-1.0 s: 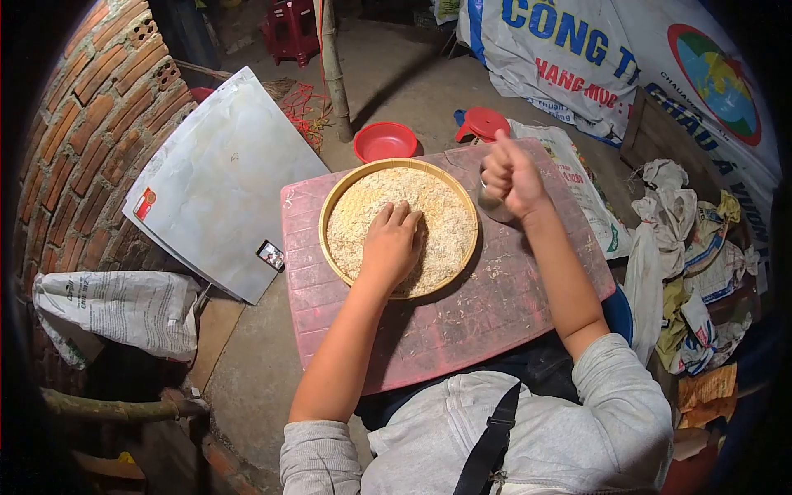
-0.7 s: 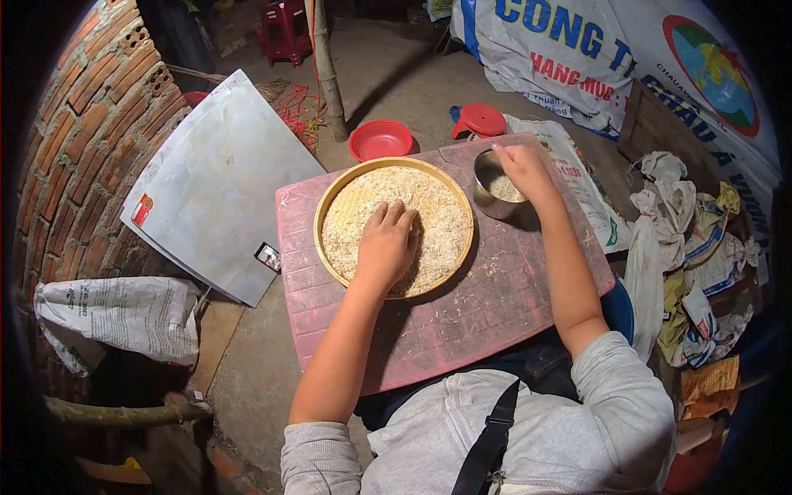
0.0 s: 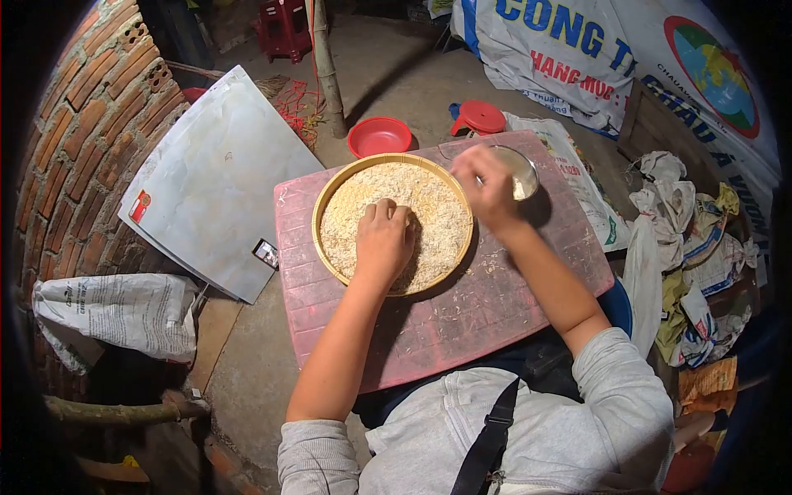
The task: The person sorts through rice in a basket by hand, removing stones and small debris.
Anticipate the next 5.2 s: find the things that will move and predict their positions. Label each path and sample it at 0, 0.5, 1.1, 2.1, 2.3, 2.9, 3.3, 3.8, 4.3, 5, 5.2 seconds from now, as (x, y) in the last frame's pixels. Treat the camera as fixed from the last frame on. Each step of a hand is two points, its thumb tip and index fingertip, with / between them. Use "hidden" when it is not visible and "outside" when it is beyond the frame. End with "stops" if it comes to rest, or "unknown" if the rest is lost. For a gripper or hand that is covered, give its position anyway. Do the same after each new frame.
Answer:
handful of rice grains: (398, 215) (398, 217) (403, 234) hidden hidden (495, 186) (506, 186) stops
left hand: (410, 227)/(409, 209) (393, 206)/(390, 220) (387, 193)/(396, 217) (412, 213)/(398, 229) (418, 225)/(402, 236) unknown
right hand: (459, 163)/(458, 168) (417, 193)/(404, 202) (400, 205)/(378, 222) (456, 157)/(469, 191) (504, 125)/(511, 163) (489, 159)/(500, 166) (487, 141)/(492, 142) (470, 269)/(461, 231) (479, 275)/(481, 241) (516, 280)/(507, 273) (527, 231)/(517, 221)

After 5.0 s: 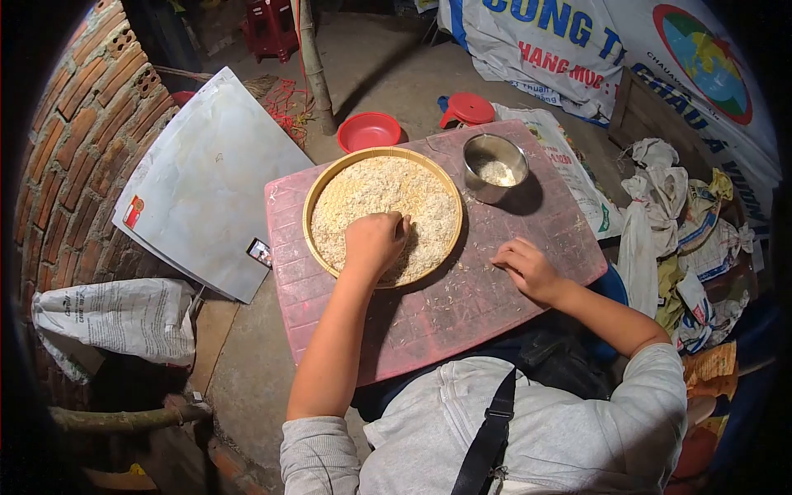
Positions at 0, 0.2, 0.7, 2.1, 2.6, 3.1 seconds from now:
right hand: (507, 267)/(498, 262) (516, 218)/(505, 208) (471, 231)/(461, 206) (497, 284)/(486, 278) (526, 298)/(518, 289) (541, 243)/(536, 239)

